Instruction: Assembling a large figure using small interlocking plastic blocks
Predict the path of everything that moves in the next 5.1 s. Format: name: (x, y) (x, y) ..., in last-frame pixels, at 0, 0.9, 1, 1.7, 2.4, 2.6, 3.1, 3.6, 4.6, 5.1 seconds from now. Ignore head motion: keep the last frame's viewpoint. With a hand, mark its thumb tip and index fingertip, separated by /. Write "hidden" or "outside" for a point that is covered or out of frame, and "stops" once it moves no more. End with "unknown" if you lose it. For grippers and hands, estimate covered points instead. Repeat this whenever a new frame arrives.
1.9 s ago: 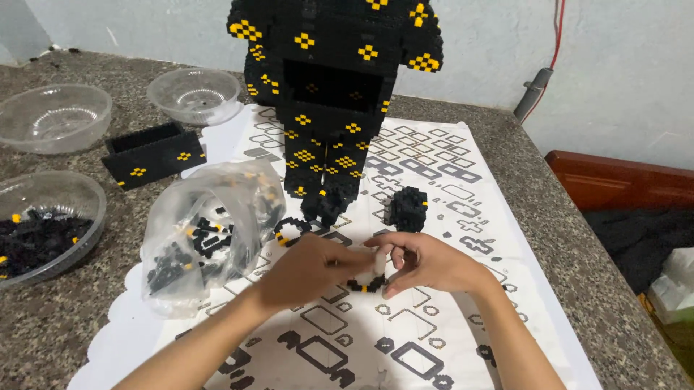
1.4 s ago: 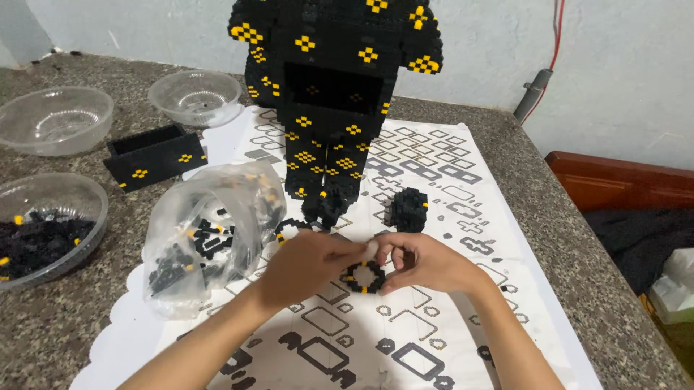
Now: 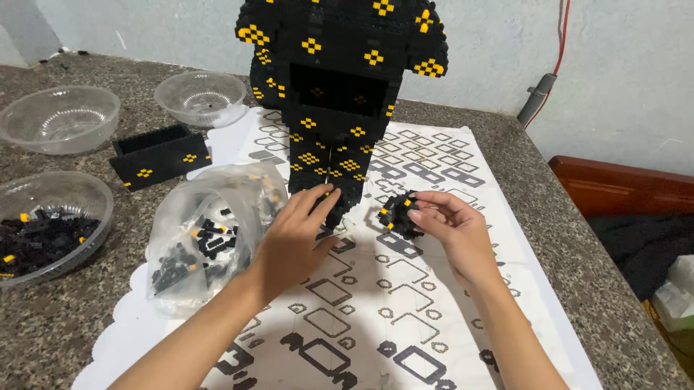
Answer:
black and yellow brick ring: (397, 212) (401, 211) (405, 209) (411, 207) (407, 210) stops
black and yellow brick ring: (296, 237) (296, 237) (296, 237) (296, 237) (296, 237) (296, 237) (284, 228) (285, 231) (336, 282) (340, 289)
chunky black brick assembly: (331, 211) (311, 213) (312, 211) (362, 249) (338, 226) stops
left hand: (332, 238)/(338, 193) (310, 226)/(307, 194) (313, 228)/(300, 187) (361, 273)/(352, 228) (340, 246)/(329, 200) (307, 212)/(308, 206) (276, 242)/(289, 224) (282, 242)/(296, 221) (349, 303)/(347, 287) (337, 322)/(346, 273)
right hand: (412, 216)/(420, 196) (417, 212)/(422, 195) (423, 209)/(427, 193) (429, 207)/(433, 193) (424, 210)/(428, 195) stops

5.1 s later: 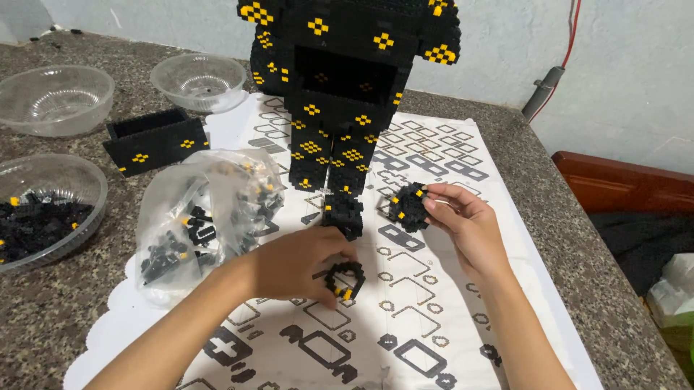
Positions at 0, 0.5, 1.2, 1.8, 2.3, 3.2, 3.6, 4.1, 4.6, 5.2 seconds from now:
black and yellow brick ring: (408, 203) (408, 202) (409, 202) (409, 202) (402, 208) (378, 239) (377, 238) (371, 243) (352, 283) (352, 286)
left hand: (338, 314)/(348, 264) (339, 310)/(348, 255) (337, 286)/(370, 256) (338, 307)/(361, 260) (357, 276)/(369, 249) (359, 256)/(372, 216) (360, 258)/(364, 219) (364, 266)/(372, 224) (345, 309)/(353, 271) (341, 315)/(350, 273)
right hand: (426, 204)/(429, 189) (427, 203)/(430, 189) (428, 202)/(431, 187) (427, 204)/(431, 188) (419, 209)/(423, 191) (398, 234)/(394, 205) (401, 231)/(395, 204) (395, 249)/(388, 210) (381, 279)/(363, 245) (377, 304)/(359, 259)

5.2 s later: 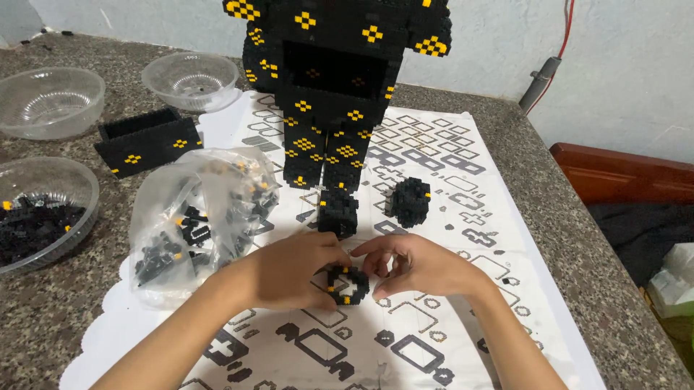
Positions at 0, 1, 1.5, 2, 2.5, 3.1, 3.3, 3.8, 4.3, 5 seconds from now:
black and yellow brick ring: (347, 283) (351, 270) (374, 248) (373, 243) (370, 244) (331, 250) (315, 247) (309, 244) stops
black and yellow brick ring: (348, 288) (351, 274) (375, 252) (374, 246) (371, 247) (331, 253) (315, 251) (309, 248) stops
left hand: (336, 313)/(345, 271) (344, 294)/(359, 247) (384, 279)/(375, 223) (372, 270)/(373, 225) (372, 272)/(372, 227) (332, 276)/(328, 234) (310, 271)/(312, 243) (308, 273)/(310, 230) (168, 228)/(182, 226) (198, 208)/(201, 213)
right hand: (373, 300)/(354, 256) (369, 299)/(347, 252) (386, 262)/(363, 245) (388, 260)/(367, 237) (385, 260)/(367, 242) (359, 269)/(341, 241) (365, 259)/(345, 244) (421, 190)/(413, 186) (408, 198)/(407, 196) (410, 198)/(410, 191)

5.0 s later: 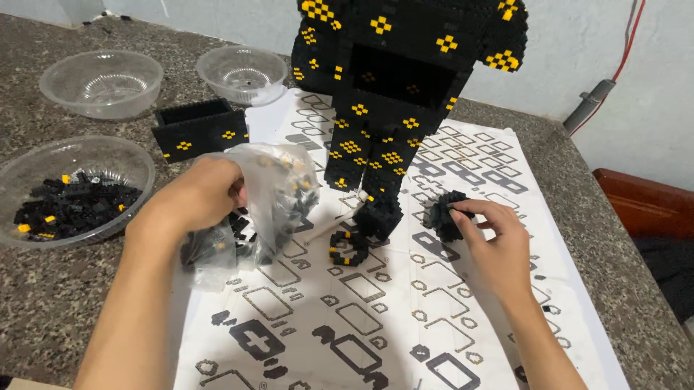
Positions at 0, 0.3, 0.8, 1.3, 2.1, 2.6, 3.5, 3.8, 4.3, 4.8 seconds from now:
clear plastic bag of bricks: (255, 213) (259, 213) (277, 181) (274, 193) (236, 225) (234, 226) (240, 221) (240, 220) (239, 217) (231, 226)
left hand: (244, 200)/(245, 204) (254, 206)/(260, 209) (308, 200)/(310, 192) (295, 202)/(292, 203) (213, 219)/(229, 215) (220, 231)/(216, 229) (216, 257)/(204, 239) (213, 257)/(199, 230) (216, 240)/(206, 240) (360, 272)/(372, 273)

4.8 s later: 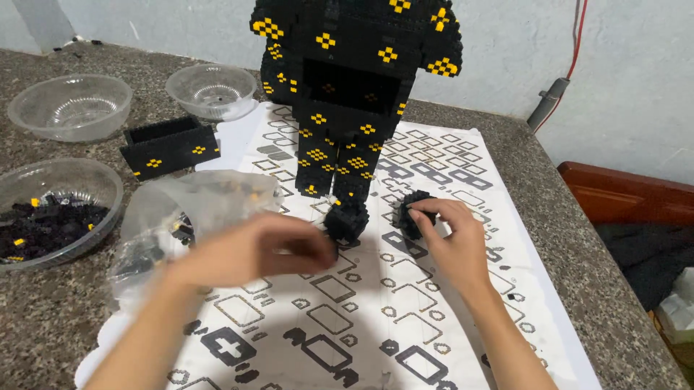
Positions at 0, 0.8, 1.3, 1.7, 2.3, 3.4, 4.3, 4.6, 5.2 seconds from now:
tiny black brick: hidden (353, 275) (353, 275) (353, 275) (354, 273) (397, 218) (369, 236) stops
left hand: (321, 270)/(333, 271) (357, 256)/(368, 250) (354, 255)/(367, 250) (354, 247)/(360, 245) (351, 239)/(357, 240) (350, 243)/(356, 232) (359, 242)/(364, 234) stops
right hand: (414, 211)/(411, 206) (391, 248)/(386, 238) (392, 245)/(385, 235) (385, 254)/(374, 241) (361, 273)/(354, 266) (408, 223)/(392, 212) (378, 240)/(371, 224) (376, 243)/(371, 228) (376, 246)/(376, 226)

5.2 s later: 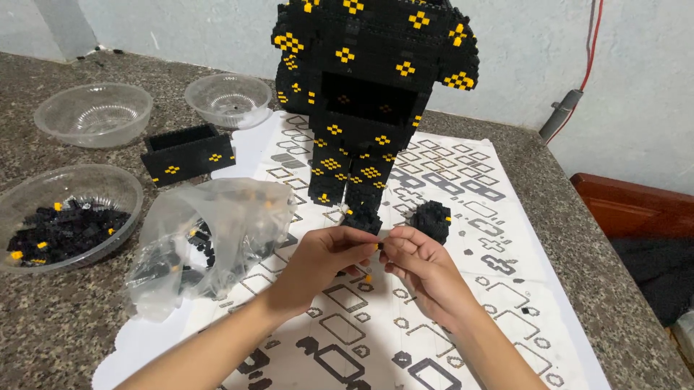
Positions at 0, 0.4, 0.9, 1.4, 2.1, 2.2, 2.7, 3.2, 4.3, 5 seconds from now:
tiny black brick: (381, 246) (380, 248) (380, 250) (379, 254) (368, 251) (369, 251) (368, 253) (372, 254) stops
tiny yellow brick: (369, 278) (369, 278) (369, 278) (369, 278) (369, 278) (369, 278) (372, 266) (376, 255) stops
left hand: (371, 248)/(378, 244) (372, 252)/(377, 249) (372, 253)/(374, 253) (374, 256)/(375, 252) (360, 251)/(362, 248) (362, 254)/(365, 250) (360, 256)/(365, 251) (364, 256)/(373, 250) stops
right hand: (389, 256)/(389, 236) (388, 255)/(388, 240) (387, 255)/(388, 244) (387, 255)/(383, 238) (398, 252)/(390, 239) (399, 253)/(391, 239) (373, 278)/(365, 264) (382, 261)/(386, 231) stops

